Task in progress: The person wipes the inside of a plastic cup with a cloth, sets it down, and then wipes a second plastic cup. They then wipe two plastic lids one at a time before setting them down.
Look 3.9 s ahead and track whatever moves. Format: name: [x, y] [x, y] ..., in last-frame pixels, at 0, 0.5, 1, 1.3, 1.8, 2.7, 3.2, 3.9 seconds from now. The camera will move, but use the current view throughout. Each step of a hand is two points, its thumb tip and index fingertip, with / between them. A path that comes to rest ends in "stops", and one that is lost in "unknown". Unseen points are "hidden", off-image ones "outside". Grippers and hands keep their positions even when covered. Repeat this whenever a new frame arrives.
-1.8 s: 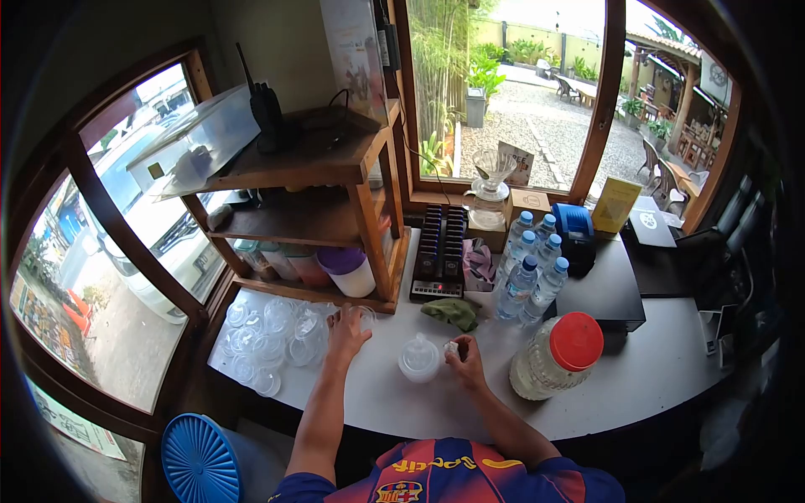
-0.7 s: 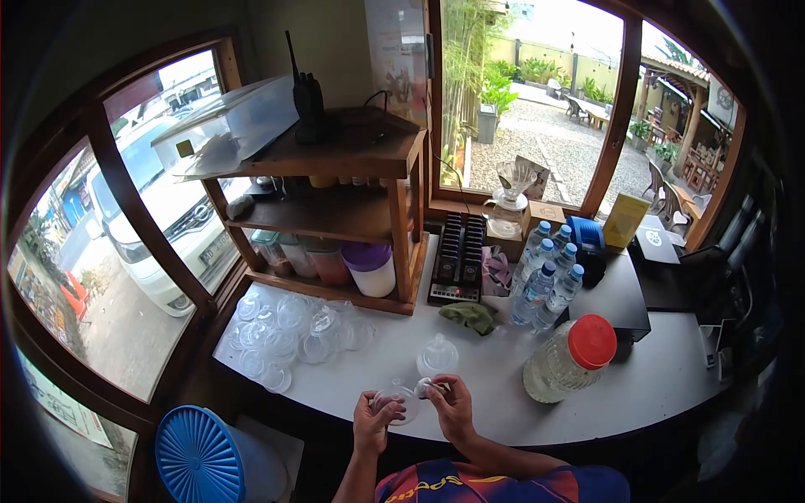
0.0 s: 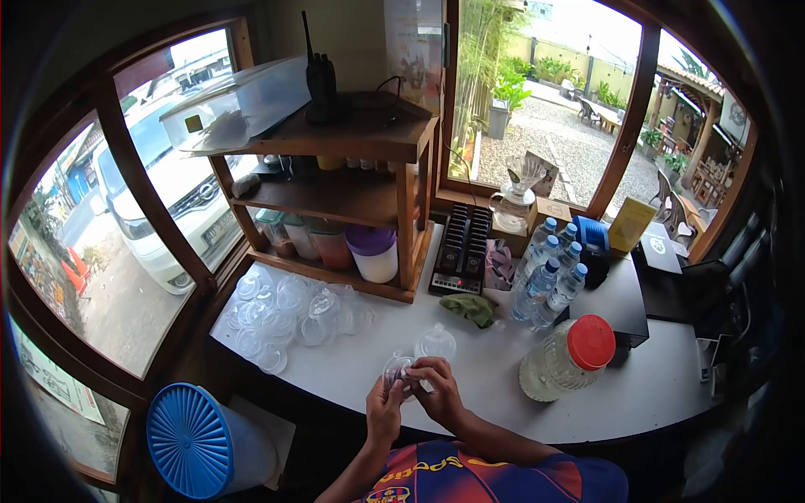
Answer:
small crumpled white cloth: [413, 376] [419, 360] [423, 356] [434, 335] [433, 339] [438, 332] [422, 345] [413, 382]
clear plastic lid: [399, 373] [412, 362] [409, 347] [413, 351] [415, 346] [418, 351] [414, 371] [405, 372]
left hand: [397, 381]/[404, 372] [405, 360]/[418, 353] [394, 348]/[405, 334] [391, 351]/[406, 338] [405, 354]/[405, 345] [394, 357]/[398, 359] [386, 368]/[392, 367] [395, 382]/[396, 380]
right hand: [410, 384]/[410, 373] [423, 368]/[424, 357] [422, 365]/[424, 354] [428, 343]/[431, 332] [432, 344]/[433, 335] [433, 339]/[438, 329] [431, 355]/[431, 347] [418, 398]/[419, 386]

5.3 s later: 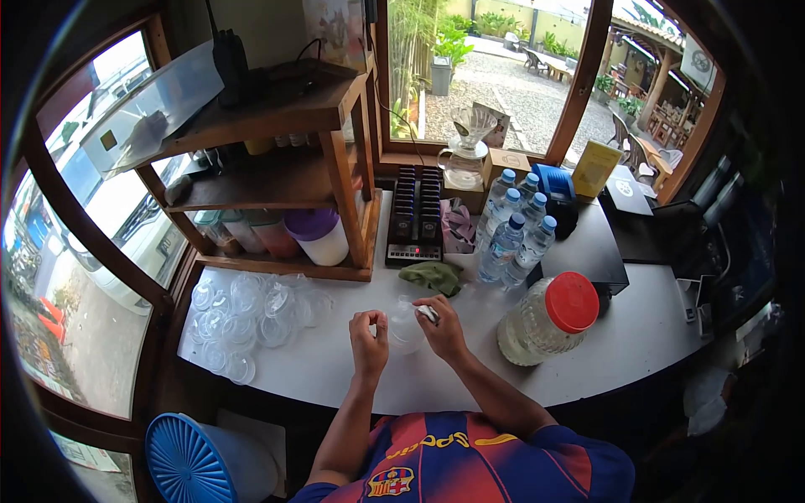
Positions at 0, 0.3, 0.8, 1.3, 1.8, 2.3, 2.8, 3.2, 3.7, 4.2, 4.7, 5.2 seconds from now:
small crumpled white cloth: [428, 313] [423, 315] [423, 319] [424, 318] [450, 324] [448, 327] [453, 325] [427, 379] [427, 410] [420, 432] [436, 446] [437, 453]
clear plastic lid: [279, 302] [279, 302] [279, 302] [279, 302] [279, 302] [271, 301] [331, 361] [408, 397] [411, 423] [407, 426] [425, 438] [429, 446]
left hand: [382, 315]/[380, 316] [380, 321]/[382, 313] [382, 325]/[384, 312] [384, 326]/[392, 314] [290, 311]/[260, 304] [281, 309]/[249, 299] [343, 385]/[306, 369] [414, 412]/[385, 384] [411, 431]/[405, 415] [411, 443]/[410, 427] [434, 453]/[429, 438] [435, 462]/[428, 445]
right hand: [417, 312]/[415, 305] [414, 315]/[411, 309] [412, 315]/[408, 311] [415, 315]/[410, 312] [448, 320]/[440, 315] [454, 327]/[443, 313] [454, 327]/[455, 310] [426, 385]/[425, 372] [430, 414]/[427, 404] [432, 442]/[427, 431] [446, 455]/[444, 447] [451, 461]/[447, 455]

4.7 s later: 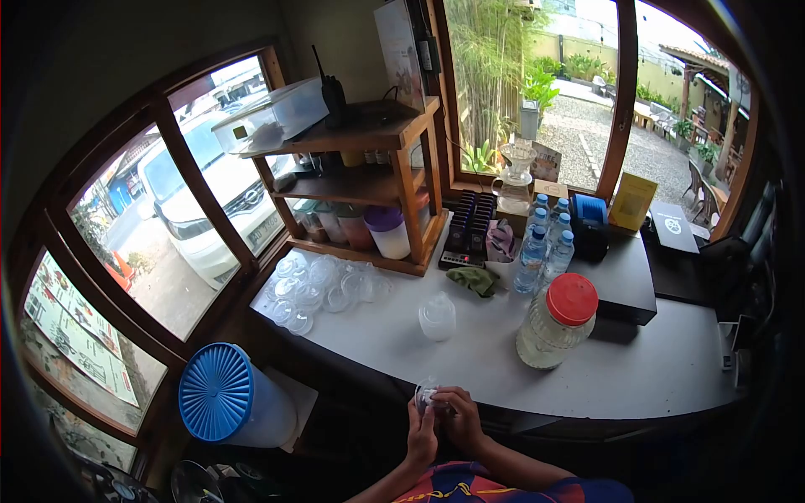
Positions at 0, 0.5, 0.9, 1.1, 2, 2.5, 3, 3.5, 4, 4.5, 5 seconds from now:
small crumpled white cloth: [428, 397] [426, 404] [441, 384] [442, 381] [367, 316] [351, 286] [377, 290] [360, 303] [377, 299] [444, 309] [456, 322]
clear plastic lid: [424, 396] [423, 400] [426, 389] [430, 372] [367, 307] [358, 289] [351, 283] [357, 288] [375, 303] [427, 320] [452, 335]
left hand: [425, 406]/[426, 394] [421, 410]/[421, 396] [417, 395]/[420, 380] [428, 379]/[431, 368] [355, 308]/[364, 300] [352, 294]/[365, 285] [332, 285]/[344, 276] [343, 290]/[354, 284] [361, 303]/[375, 298] [407, 319]/[419, 312] [438, 347]/[452, 336]
right hand: [433, 411]/[433, 399] [436, 418]/[433, 408] [443, 395]/[444, 384] [439, 388]/[441, 379] [374, 332]/[369, 320] [354, 297]/[348, 282] [373, 300]/[377, 296] [360, 315]/[361, 304] [381, 321]/[376, 305] [442, 323]/[445, 308] [458, 346]/[456, 328]

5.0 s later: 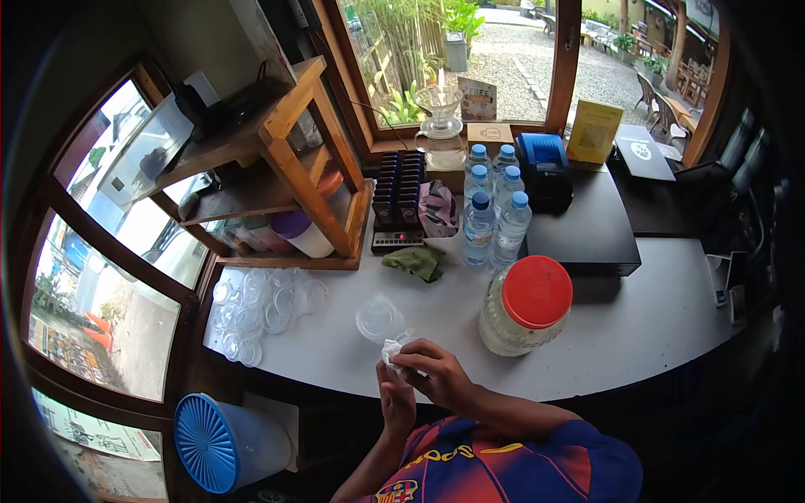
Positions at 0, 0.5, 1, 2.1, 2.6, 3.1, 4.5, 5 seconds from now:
small crumpled white cloth: [391, 353] [403, 367] [413, 309] [400, 310] [385, 313] [393, 309] [392, 342] [394, 357]
clear plastic lid: [394, 360] [386, 358] [383, 318] [378, 322] [367, 322] stops
clear plastic lid: hidden hidden hidden hidden hidden hidden [368, 361] [363, 382]
left hand: [377, 386]/[396, 356] [372, 367]/[375, 351] [359, 321]/[360, 314] [359, 318]/[355, 309] [344, 318]/[350, 301] [313, 313]/[292, 303] [396, 371]/[343, 349] [364, 391]/[354, 387]
right hand: [400, 380]/[391, 363] [420, 386]/[411, 375] [408, 315]/[400, 297] [385, 308]/[382, 304] [375, 309]/[368, 303] [395, 302]/[390, 297] [397, 352]/[395, 336] [398, 363]/[394, 353]

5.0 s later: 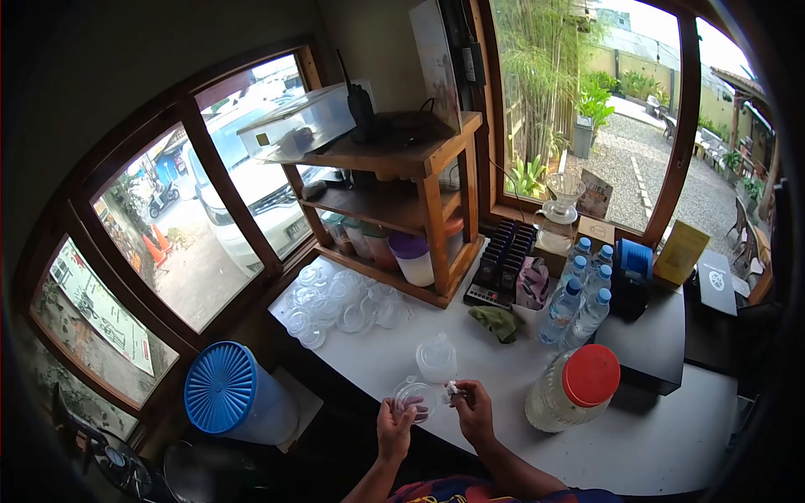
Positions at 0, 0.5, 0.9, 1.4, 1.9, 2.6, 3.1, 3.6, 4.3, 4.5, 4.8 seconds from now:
small crumpled white cloth: [452, 390] [400, 416] [353, 458] [321, 496] [338, 499] [436, 458] [484, 432] [490, 412] [474, 391] [442, 376] [452, 383]
clear plastic lid: [415, 400] [388, 416] [344, 461] [315, 489] [351, 499] [411, 458] [479, 419] [471, 420] [444, 400] [433, 397] [424, 382]
left hand: [413, 407]/[404, 400] [393, 430]/[397, 420] [344, 473]/[347, 459] [307, 501]/[316, 487] outside/[356, 498] [393, 469]/[405, 446] [465, 423]/[481, 415] [480, 424]/[479, 417] [430, 390]/[447, 389] [422, 386]/[439, 389] [406, 368]/[425, 369]
right hand: [452, 396]/[453, 386] [407, 429]/[407, 420] [358, 470]/[357, 461] outside/[326, 501] outside [436, 465]/[440, 461] [479, 436]/[482, 428] [486, 431]/[491, 419] [473, 400]/[476, 394] [446, 392]/[445, 382] [443, 394]/[449, 384]

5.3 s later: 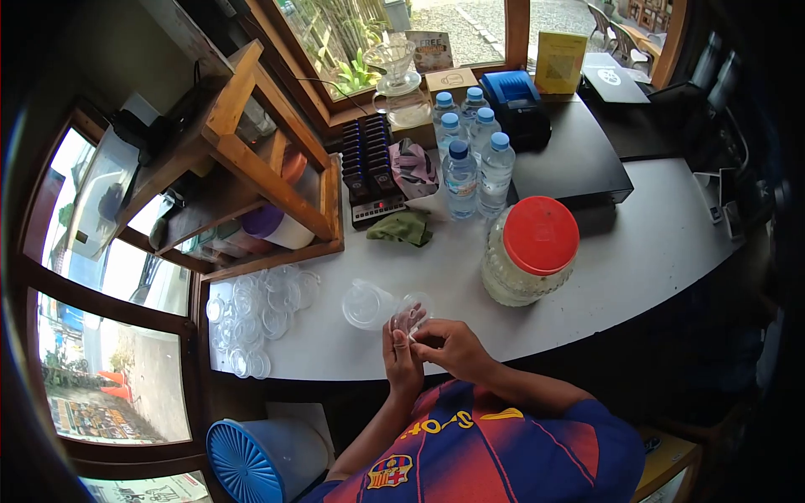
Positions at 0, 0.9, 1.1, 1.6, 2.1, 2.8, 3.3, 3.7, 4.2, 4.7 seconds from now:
small crumpled white cloth: [414, 337] [391, 293] [389, 293] [391, 299] [408, 301] [401, 291] [403, 320] [348, 334] [372, 301] [381, 296]
clear plastic lid: [409, 318] [362, 303] [361, 305] [358, 300] [358, 300] [358, 300] [358, 300] [358, 300] hidden hidden
clear plastic lid: hidden hidden hidden hidden [269, 290] [355, 305] [384, 304] [350, 319] [344, 312] [357, 304]
left hand: [396, 329]/[404, 310] [339, 293]/[338, 292] [339, 291]/[342, 292] [315, 293]/[318, 288] [287, 301]/[251, 278] [354, 309]/[346, 305] [384, 324]/[377, 308] [340, 330]/[344, 311] [335, 336]/[336, 323] [346, 322]/[342, 327]
right hand: [414, 350]/[411, 340] [372, 298]/[377, 284] [369, 299]/[378, 288] [383, 290]/[385, 290] [408, 283]/[407, 288] [402, 310]/[405, 284] [412, 330]/[406, 314] [361, 346]/[345, 332] [373, 297]/[373, 291] [364, 296]/[367, 284]

